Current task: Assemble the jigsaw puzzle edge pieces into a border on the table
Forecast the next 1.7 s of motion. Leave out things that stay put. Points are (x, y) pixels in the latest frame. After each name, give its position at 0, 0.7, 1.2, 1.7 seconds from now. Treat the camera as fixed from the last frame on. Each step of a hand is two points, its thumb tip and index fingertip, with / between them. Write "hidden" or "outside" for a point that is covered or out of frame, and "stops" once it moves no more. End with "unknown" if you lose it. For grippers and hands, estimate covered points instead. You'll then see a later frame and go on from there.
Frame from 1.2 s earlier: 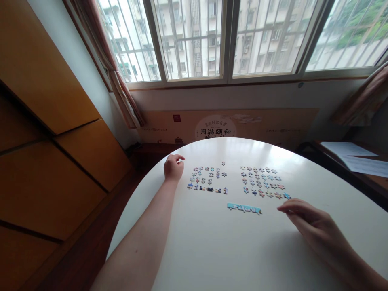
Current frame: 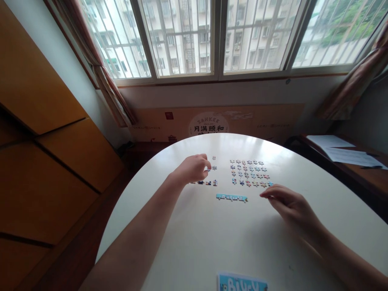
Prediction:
left hand: (204, 171)/(211, 172) (204, 165)/(205, 164) (196, 156)/(198, 155) (208, 165)/(210, 162)

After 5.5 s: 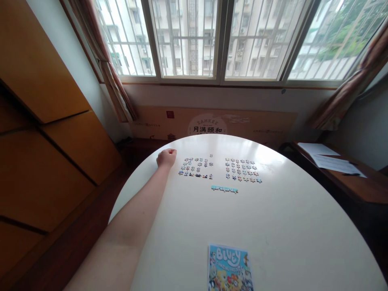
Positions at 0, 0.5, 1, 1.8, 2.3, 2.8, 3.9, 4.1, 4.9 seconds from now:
dark jigsaw puzzle piece: (186, 160) (186, 160) (186, 158) (201, 155) (231, 189) (231, 195) (227, 191) (230, 196) (244, 207)
left hand: (175, 152)/(176, 152) (185, 158)/(185, 158) (187, 159)/(184, 158) (202, 157)/(202, 152) (229, 190)/(228, 189) (230, 195)/(229, 195) (225, 191)/(223, 189) (228, 195)/(227, 194) (227, 202)/(229, 202)

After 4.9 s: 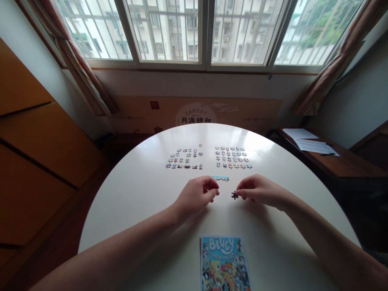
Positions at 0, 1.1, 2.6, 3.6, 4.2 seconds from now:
dark jigsaw puzzle piece: (235, 195) (182, 177) (171, 152) hidden (171, 150)
light multicolored jigsaw puzzle piece: (179, 151) (179, 151) (179, 151) (178, 149) (179, 137)
left hand: (218, 192)/(219, 191) (181, 178)/(182, 180) (173, 153)/(171, 153) (176, 152)/(176, 150) (178, 141)/(177, 139)
right hand: (232, 194)/(235, 198) (227, 186)/(226, 192) (231, 181)/(229, 185) (239, 172)/(235, 176) (238, 173)/(235, 176)

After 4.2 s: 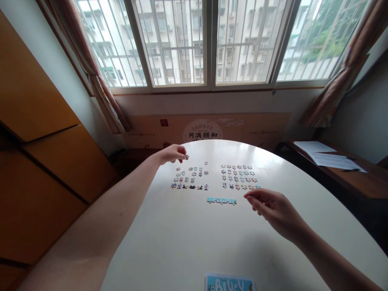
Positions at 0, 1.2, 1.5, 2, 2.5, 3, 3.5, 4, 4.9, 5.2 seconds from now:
light multicolored jigsaw puzzle piece: (186, 157) (183, 164) (186, 168) stops
blue and brown jigsaw puzzle piece: (195, 169) (195, 169) (195, 169) (195, 169) (195, 169) (195, 169) (195, 169) (196, 169) (200, 159) (222, 197)
left hand: (185, 160)/(185, 158) (186, 165)/(189, 163) (186, 166)/(188, 163) (184, 166)/(187, 161) (186, 169)/(190, 166) (189, 169)/(189, 168) (192, 167)/(192, 167) (198, 170)/(193, 169) (201, 166)/(197, 165) (220, 199)/(219, 197)

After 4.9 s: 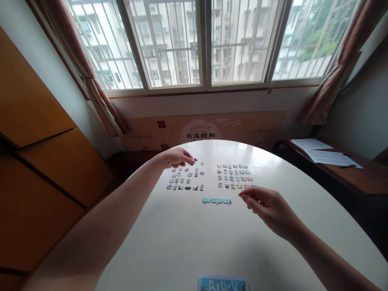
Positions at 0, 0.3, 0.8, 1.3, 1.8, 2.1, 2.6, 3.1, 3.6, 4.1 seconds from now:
blue and brown jigsaw puzzle piece: (195, 160) (216, 197) (228, 209) (233, 214) (233, 211) (234, 208) (232, 207) stops
left hand: (196, 167)/(192, 166) (214, 200)/(212, 198) (225, 211)/(226, 210) (231, 213)/(233, 210) (226, 207)/(227, 205) (222, 207)/(229, 204) (226, 212)/(233, 208) (226, 211)/(233, 207) stops
right hand: (242, 196)/(239, 199) (238, 203)/(234, 203) (235, 211)/(231, 211) (237, 219)/(235, 216) (238, 215)/(236, 216) (241, 211)/(238, 213) (236, 208)/(233, 210) (235, 206)/(232, 208) (239, 206)/(232, 206) (242, 194)/(239, 195)

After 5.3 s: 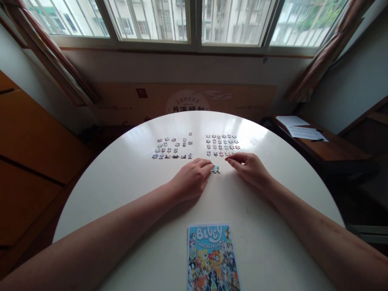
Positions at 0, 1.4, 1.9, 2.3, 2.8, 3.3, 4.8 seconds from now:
left hand: (210, 174)/(217, 168) (204, 174)/(214, 166) (200, 181)/(196, 184) (201, 186)/(195, 189) (200, 189)/(194, 192) (200, 192)/(195, 193) (197, 193)/(191, 193)

